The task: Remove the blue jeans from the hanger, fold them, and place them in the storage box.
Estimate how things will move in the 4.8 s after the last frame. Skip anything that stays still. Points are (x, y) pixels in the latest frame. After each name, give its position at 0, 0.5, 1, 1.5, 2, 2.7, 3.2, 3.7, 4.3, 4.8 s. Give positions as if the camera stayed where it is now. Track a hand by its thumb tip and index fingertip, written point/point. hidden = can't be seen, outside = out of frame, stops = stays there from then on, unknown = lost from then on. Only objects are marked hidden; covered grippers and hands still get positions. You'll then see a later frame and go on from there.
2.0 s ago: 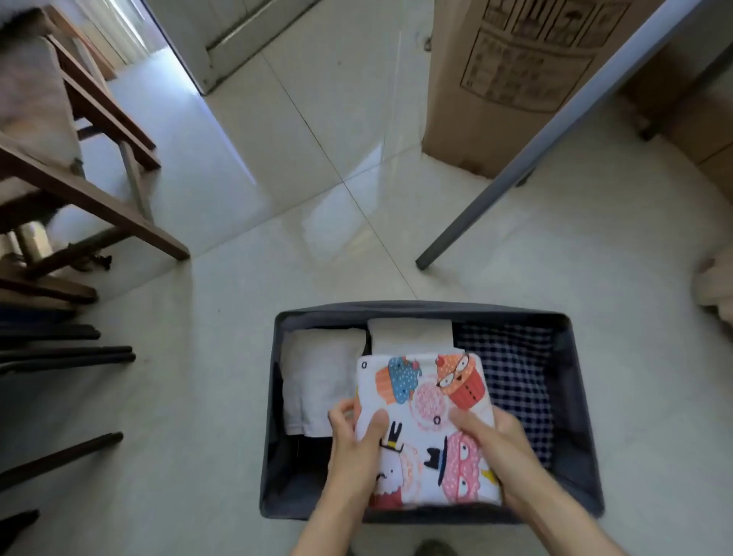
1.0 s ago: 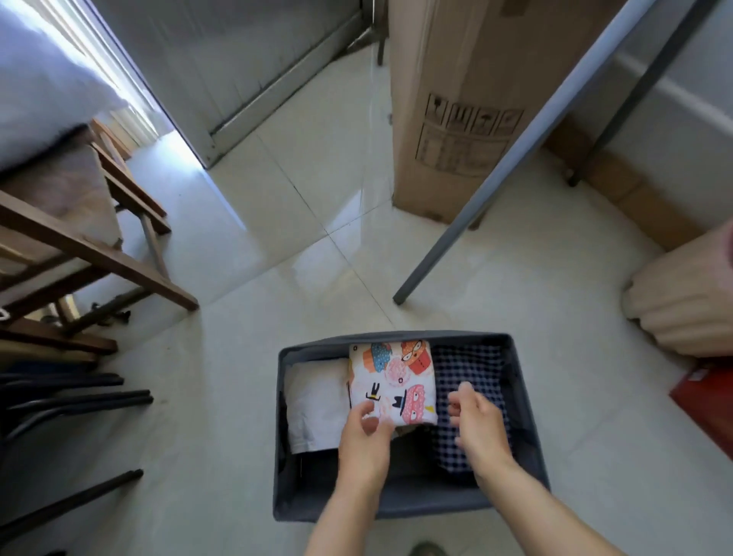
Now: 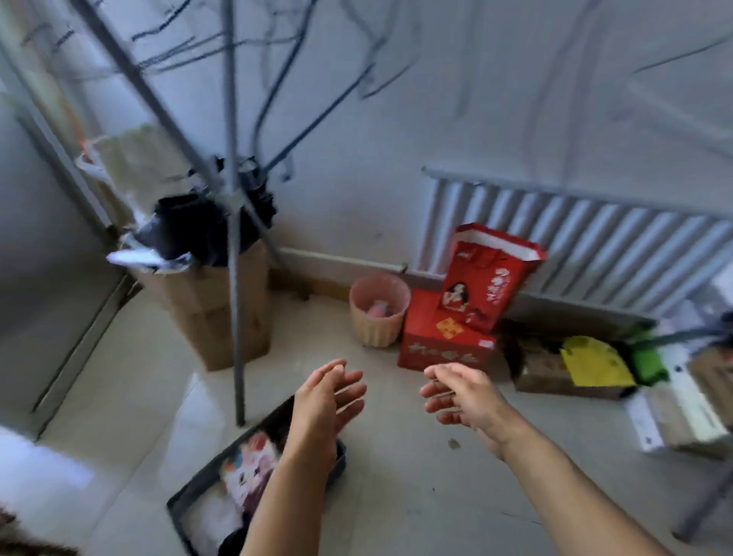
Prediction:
left hand: (340, 369)/(348, 364) outside outside outside outside outside outside outside outside outside
right hand: (433, 369)/(424, 379) outside outside outside outside outside outside outside outside outside

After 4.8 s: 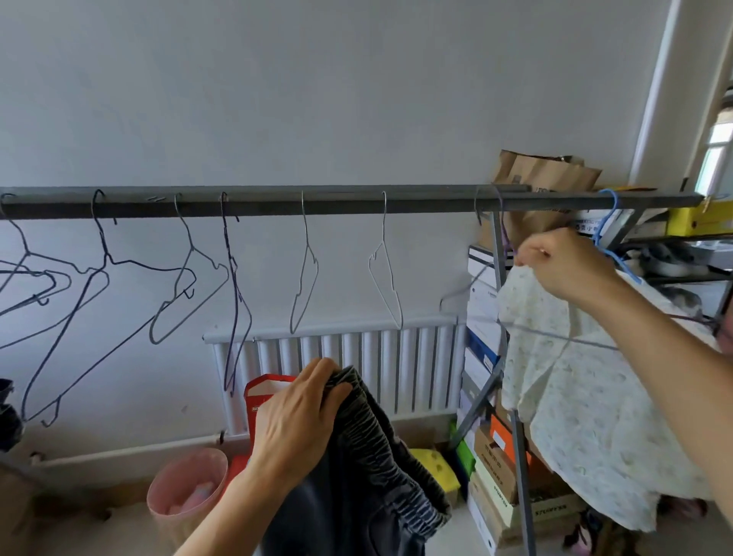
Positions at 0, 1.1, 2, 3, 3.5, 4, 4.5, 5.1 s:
blue jeans: (349, 481) (275, 481) (278, 537) (210, 531) outside outside outside outside
purple wire hanger: (521, 287) (435, 291) (435, 291) (435, 291) (435, 291) hidden hidden hidden
left hand: (347, 376)/(337, 382) (264, 339)/(259, 353) (216, 404)/(187, 436) (184, 455)/(164, 400) (3, 447)/(4, 445) outside outside outside
right hand: (528, 251)/(517, 267) (317, 411)/(333, 376) (309, 380)/(334, 400) (242, 359)/(229, 362) (69, 512)/(101, 472) outside outside outside

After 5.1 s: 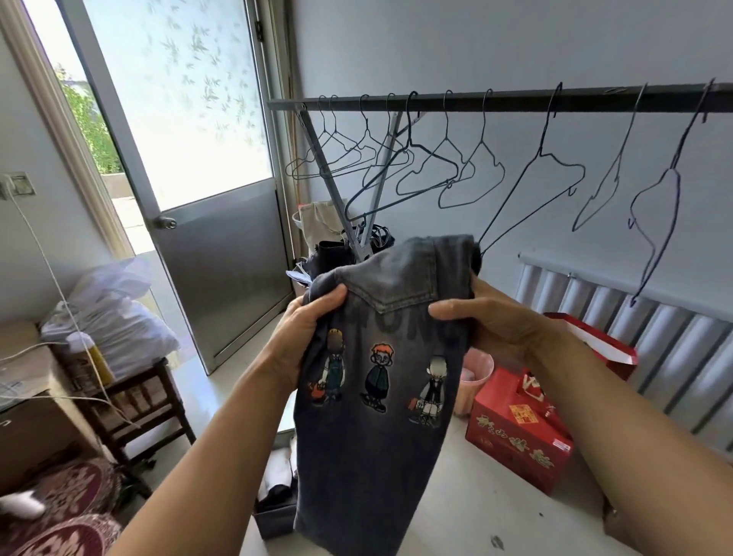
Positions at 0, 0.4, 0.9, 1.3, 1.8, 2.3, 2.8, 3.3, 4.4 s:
blue jeans: (384, 378) (381, 374) (375, 383) (391, 372) (395, 358) (368, 389) (385, 346) (356, 357) (259, 322)
left hand: (350, 289)/(359, 294) (354, 311)/(353, 296) (336, 269)/(298, 247) (353, 310)/(348, 263) (360, 282)/(350, 280) (373, 260)/(355, 263) (388, 235)/(359, 241) (304, 343)/(330, 358) (227, 299)/(191, 264)
right hand: (428, 314)/(415, 278) (430, 307)/(461, 250) (437, 276)/(488, 242) (430, 296)/(422, 263) (435, 259)/(449, 259) (409, 279)/(415, 276) (386, 310)/(378, 310) (378, 296)/(367, 298) (289, 293)/(327, 267)

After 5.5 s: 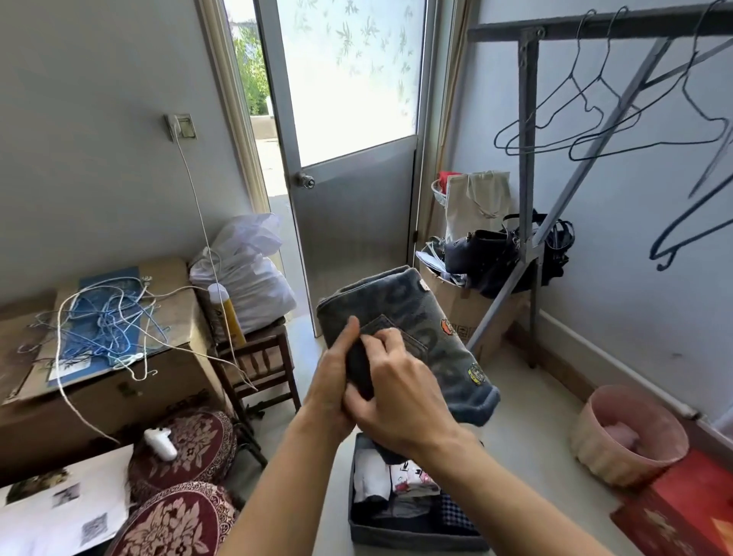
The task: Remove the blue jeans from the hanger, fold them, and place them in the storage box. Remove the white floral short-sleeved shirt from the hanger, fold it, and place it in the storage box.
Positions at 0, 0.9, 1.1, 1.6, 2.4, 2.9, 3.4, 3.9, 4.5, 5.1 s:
blue jeans: (412, 338) (410, 331) (408, 358) (402, 439) (376, 471) (374, 468) (374, 468) (374, 468) hidden hidden
left hand: (361, 315)/(386, 329) (386, 294)/(389, 315) (406, 342)/(381, 349) (394, 429)/(369, 431) (382, 483)/(371, 477) (397, 452)/(398, 452) (474, 464)/(482, 465) outside unknown
right hand: (345, 379)/(355, 342) (422, 314)/(417, 324) (419, 338)/(414, 353) (410, 425)/(408, 430) (387, 469)/(396, 469) (408, 446)/(405, 448) (495, 468)/(486, 470) outside unknown

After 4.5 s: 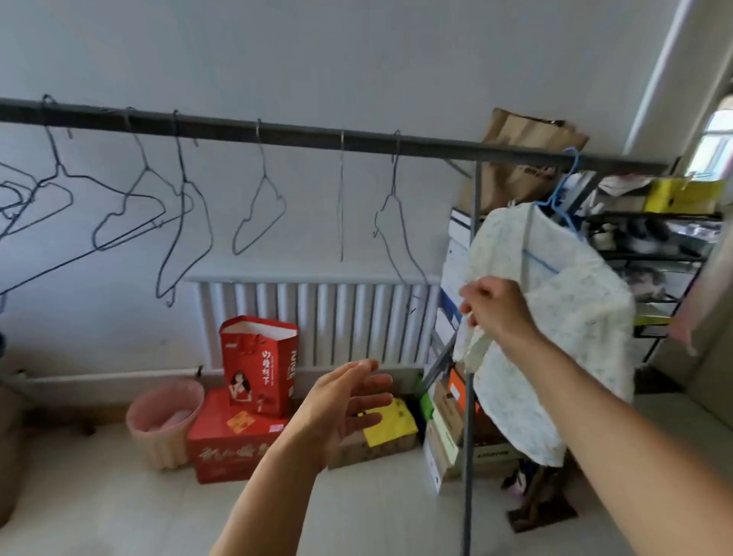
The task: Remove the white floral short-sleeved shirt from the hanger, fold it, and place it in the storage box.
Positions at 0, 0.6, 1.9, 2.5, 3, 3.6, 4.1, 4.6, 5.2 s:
white floral short-sleeved shirt: (550, 321) (548, 321) (551, 371) (489, 358) (462, 377) (440, 368) (461, 370) (433, 371) (423, 350)
blue plastic hanger: (552, 220) (558, 216) (554, 254) (503, 256) (478, 259) (466, 250) (472, 243) (504, 274) (583, 227)
left hand: (368, 364)/(381, 364) (456, 328)/(466, 332) (519, 222)/(502, 248) (434, 222)/(428, 252) (424, 227)/(420, 253) (400, 224)/(401, 249) (405, 228)/(406, 261) (449, 253)/(446, 277) (412, 253)/(404, 278)
right hand: (475, 284)/(469, 295) (585, 249)/(596, 237) (697, 253)/(680, 264) (644, 288)/(610, 294) (567, 310)/(563, 275) (549, 307)/(546, 298) (558, 304)/(548, 305) (494, 263)/(481, 264) (577, 184)/(584, 202)

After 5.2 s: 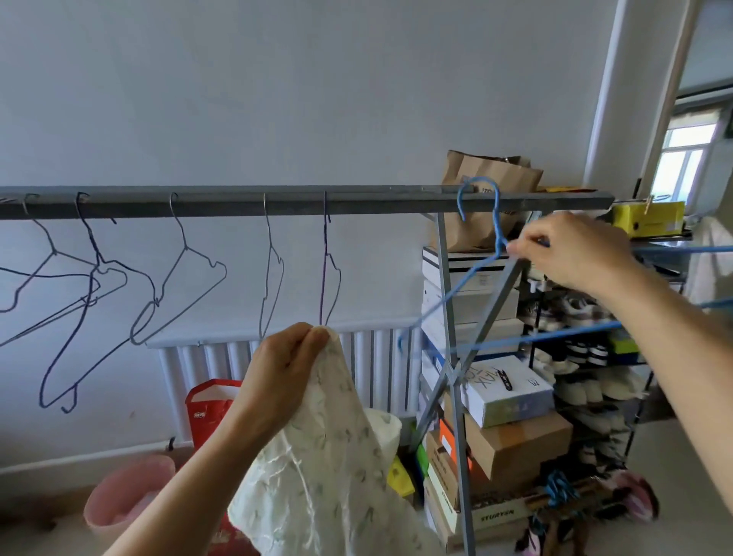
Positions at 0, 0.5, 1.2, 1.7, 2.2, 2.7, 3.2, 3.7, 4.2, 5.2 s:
white floral short-sleeved shirt: (321, 464) (281, 450) (237, 490) outside outside outside outside outside outside outside
blue plastic hanger: (510, 287) (414, 263) (374, 283) (374, 283) (374, 283) hidden hidden hidden hidden hidden
left hand: (324, 331)/(310, 365) (300, 328)/(293, 362) (261, 334)/(262, 351) outside/(9, 387) outside outside outside outside outside outside
right hand: (503, 236)/(514, 254) (420, 244)/(421, 237) (353, 269)/(344, 268) (226, 459)/(231, 481) outside/(11, 524) outside/(17, 459) outside outside outside outside

